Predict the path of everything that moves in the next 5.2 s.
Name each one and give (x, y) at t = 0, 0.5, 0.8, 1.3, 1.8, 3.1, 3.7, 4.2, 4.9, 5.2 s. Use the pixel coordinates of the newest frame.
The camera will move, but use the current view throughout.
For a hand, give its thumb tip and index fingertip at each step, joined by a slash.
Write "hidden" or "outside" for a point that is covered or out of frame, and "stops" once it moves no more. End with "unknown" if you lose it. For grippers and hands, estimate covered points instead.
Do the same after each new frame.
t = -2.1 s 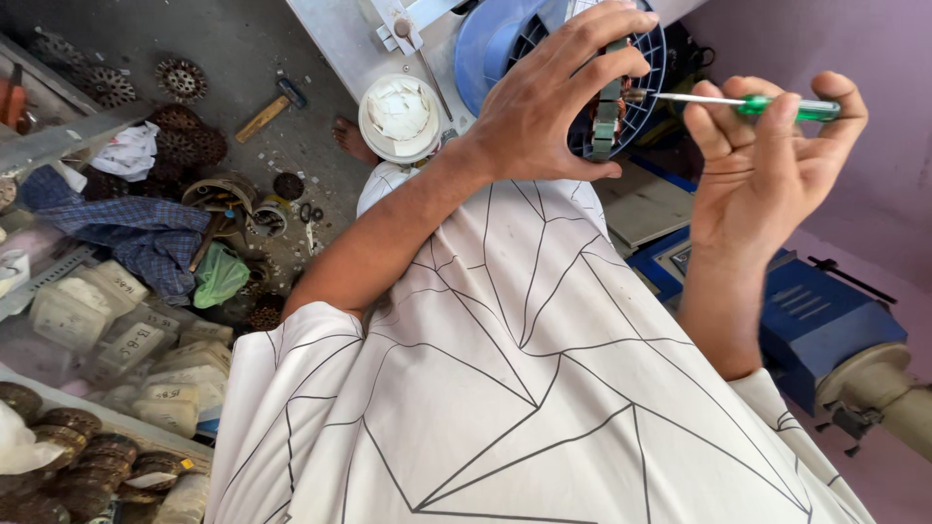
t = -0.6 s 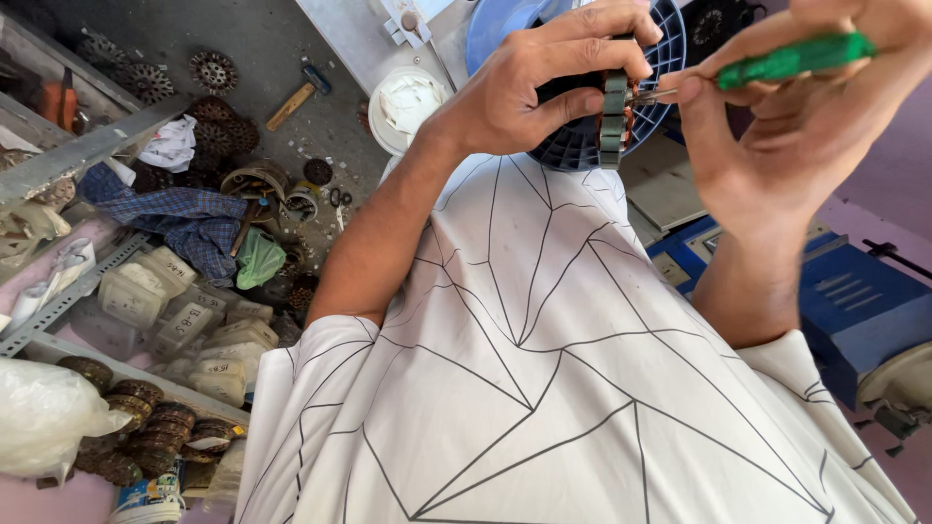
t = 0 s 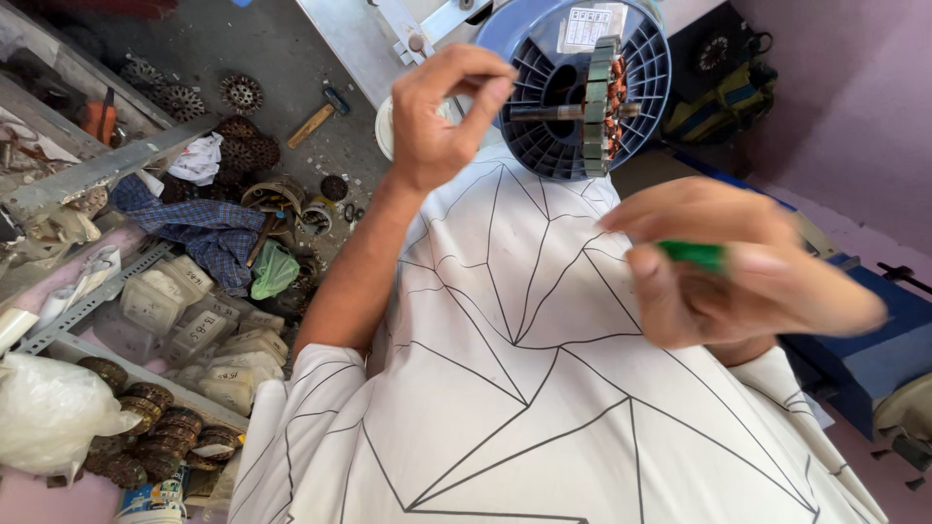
green-handled screwdriver: (684, 255) (644, 225) (624, 211) (598, 191) (605, 180) (638, 184) (632, 215) (648, 212) (669, 192) (658, 206)
small white insulation paper piece: hidden hidden hidden (508, 161) (536, 166) (564, 158) (589, 153) (594, 159) (602, 166) (597, 178)
left hand: (505, 80)/(507, 72) (420, 134)/(416, 118) (420, 125)/(419, 123) (488, 155)/(498, 143) (493, 159)/(499, 122) (423, 147)/(409, 118) (581, 160)/(583, 141) (580, 158)/(589, 147) (586, 167)/(594, 154) (587, 185)/(593, 171)
right hand: (602, 232)/(653, 219) (494, 355)/(490, 361) (467, 361)/(457, 374) (523, 188)/(543, 157) (544, 167)/(559, 164) (570, 159)/(587, 153) (597, 155)/(598, 158) (602, 158)/(612, 150) (598, 158)/(624, 154) (595, 178)/(614, 168)

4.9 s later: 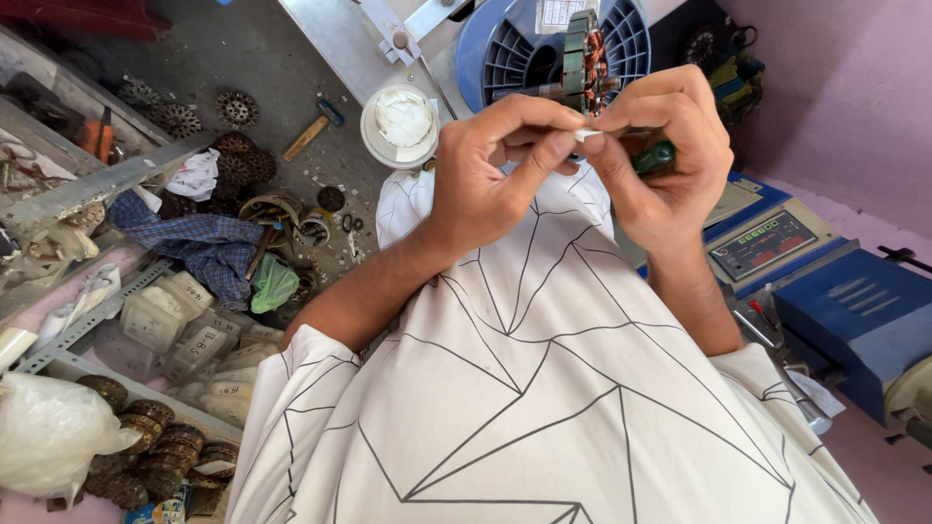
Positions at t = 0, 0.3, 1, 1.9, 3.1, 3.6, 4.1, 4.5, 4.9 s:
green-handled screwdriver: (651, 159) (642, 176) (628, 194) (643, 174) (619, 155) (609, 144) (661, 109) (652, 93) (652, 89)
copper-wound fan stator with shaft: (582, 70) (582, 70) (582, 70) (582, 70) (563, 95) (555, 93) (552, 100) (546, 111) (539, 117)
small white insulation paper piece: (585, 135) (582, 149) (577, 145) (588, 145) (596, 105) (585, 104) (589, 115) (589, 127) hidden
left hand: (569, 135)/(577, 122) (572, 156)/(577, 143) (567, 150)/(572, 133) (577, 151)/(578, 136) (570, 118)/(587, 68) (571, 103)/(581, 78) (568, 121)/(589, 71) (567, 136)/(592, 78) (563, 135)/(587, 76)
right hand: (581, 128)/(606, 122) (580, 151)/(598, 139) (577, 149)/(586, 149) (591, 152)/(605, 137) (601, 111)/(602, 113) (605, 120)/(590, 110) (600, 123)/(604, 105) (595, 121)/(608, 104) (604, 114)/(615, 99)

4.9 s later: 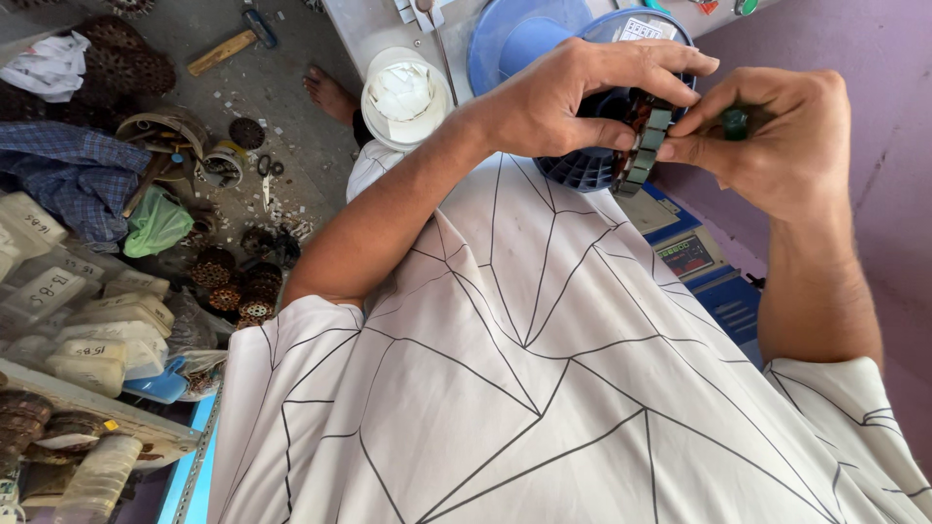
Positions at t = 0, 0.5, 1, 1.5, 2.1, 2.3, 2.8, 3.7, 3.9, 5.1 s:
green-handled screwdriver: (732, 127) (742, 136) (800, 174) (746, 223) (769, 157) (771, 224) (773, 147) (789, 81) (767, 145) (830, 197)
copper-wound fan stator with shaft: (647, 137) (677, 128) (713, 124) (743, 129) (750, 128) (747, 131) (742, 128) (768, 132) (763, 139) outside
left hand: (627, 149)/(689, 100) (645, 211)/(729, 63) (658, 189)/(729, 74) (665, 128)/(704, 93) (664, 133)/(702, 91) (661, 141)/(707, 97) (660, 135)/(699, 99) (662, 139)/(686, 104) (666, 136)/(690, 105) (434, 88)/(443, 79)
right hand: (670, 137)/(692, 126) (702, 128)/(761, 82) (764, 146)/(905, 169) (713, 186)/(803, 256) (741, 148)/(822, 183) (754, 161)/(802, 228) (752, 135)/(825, 164) (742, 98)/(830, 46) (745, 127)/(841, 133) (839, 171)/(885, 168)

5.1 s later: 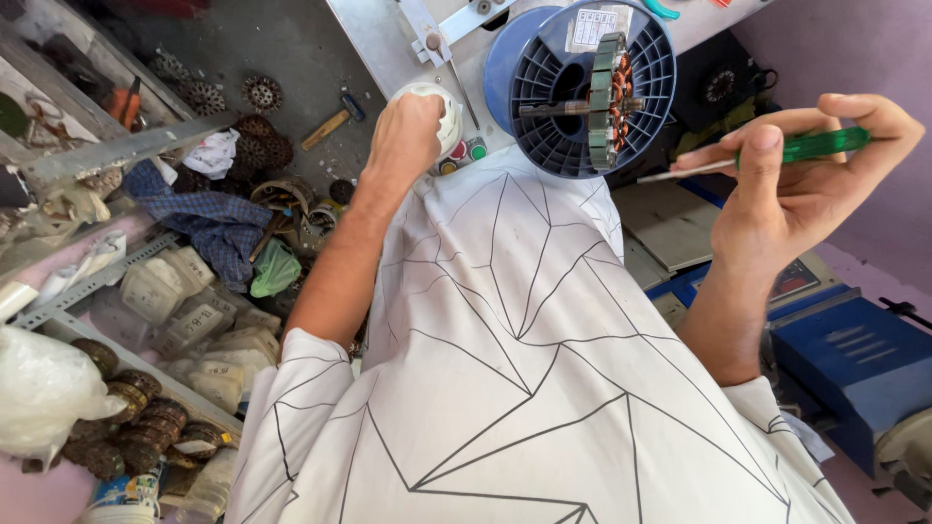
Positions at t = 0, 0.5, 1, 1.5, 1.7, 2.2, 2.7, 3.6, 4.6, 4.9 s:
green-handled screwdriver: (765, 154) (669, 213) (744, 189) (762, 186) (745, 184) (717, 187) (707, 188) (722, 191) (721, 199) (711, 191)
small white insulation paper piece: hidden hidden (695, 161) (701, 142) (697, 141) (674, 144) (658, 148) (683, 157) (677, 153) (671, 151)
left hand: (432, 124)/(439, 115) (619, 186)/(645, 110) (692, 171)/(685, 152) (690, 142)/(699, 119) (683, 138)/(691, 122) (664, 142)/(662, 136) (648, 150)/(655, 139) (670, 163)/(678, 149) (667, 159)/(672, 140) (665, 153)/(661, 142)
right hand: (764, 127)/(814, 116) (612, 199)/(629, 170) (692, 162)/(711, 155) (709, 144)/(727, 137) (702, 141)/(720, 131) (670, 153)/(693, 144) (659, 154)/(677, 144) (680, 152)/(698, 148) (674, 157)/(692, 149) (676, 153)/(687, 149)

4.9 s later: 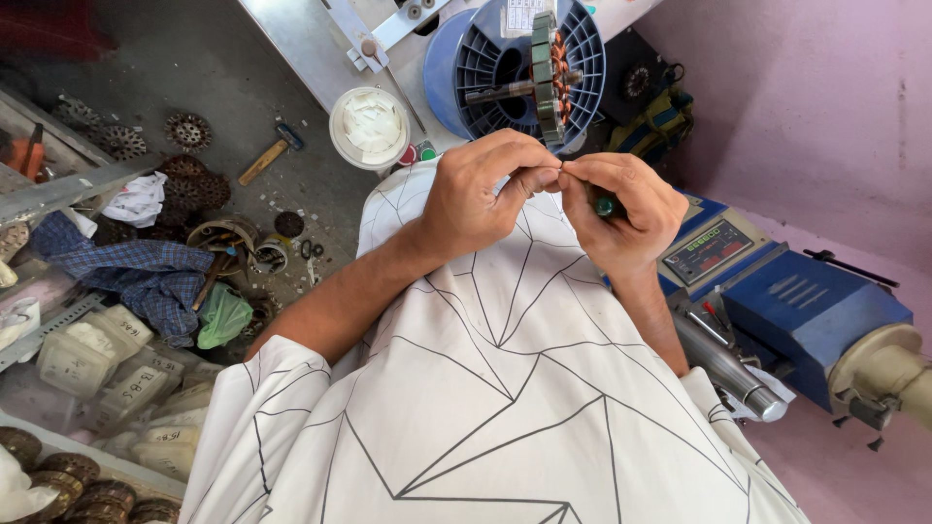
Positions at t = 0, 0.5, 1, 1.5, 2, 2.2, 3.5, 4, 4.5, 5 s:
green-handled screwdriver: (603, 204) (612, 167) (594, 171) (583, 159) (621, 108) (621, 102) (666, 126) (606, 164) (636, 138) (622, 98)
copper-wound fan stator with shaft: (549, 82) (549, 82) (525, 121) (524, 121) (533, 125) (534, 125) (558, 91) (566, 97) (569, 103) (562, 110)
small white insulation paper piece: (561, 169) (557, 138) (549, 126) (542, 120) (560, 125) hidden hidden hidden hidden hidden
left hand: (555, 172)/(550, 162) (533, 168)/(530, 123) (507, 130)/(547, 93) (532, 128)/(543, 98) (536, 141)/(553, 96) (536, 141)/(554, 91) (555, 146)/(557, 49) (562, 110)/(577, 65) (563, 113)/(581, 69) (560, 122)/(576, 76)
right hand: (567, 171)/(575, 166) (564, 146)/(577, 132) (556, 134)/(561, 126) (556, 132)/(546, 126) (565, 125)/(569, 109) (567, 121)/(575, 104) (638, 112)/(727, 107) (591, 145)/(632, 178) (615, 116)/(659, 155) (614, 95)/(650, 96)

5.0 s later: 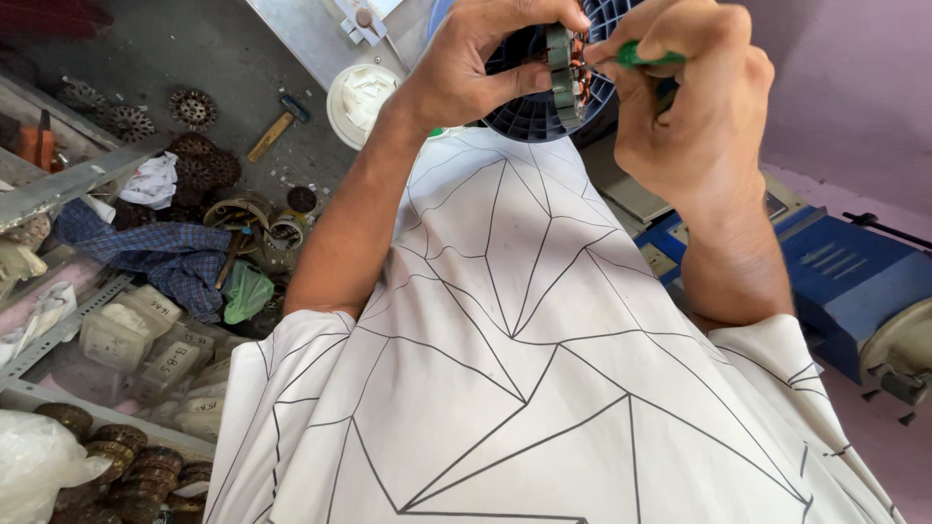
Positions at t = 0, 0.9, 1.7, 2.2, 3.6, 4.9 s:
green-handled screwdriver: (632, 55) (576, 31) (626, 2) (651, 4) (662, 97) (631, 200)
copper-wound fan stator with shaft: (566, 65) (521, 70) (529, 78) (544, 79) (637, 76) (637, 76)
left hand: (561, 83)/(578, 25) (550, 82)/(564, 31) (556, 88)/(570, 40) (554, 92)/(572, 48) (399, 108)/(394, 100) (564, 148)/(567, 126)
right hand: (623, 50)/(666, 53) (578, 29)/outside (604, 33)/outside (640, 51)/outside (647, 59)/(643, 66) (584, 150)/(600, 145)

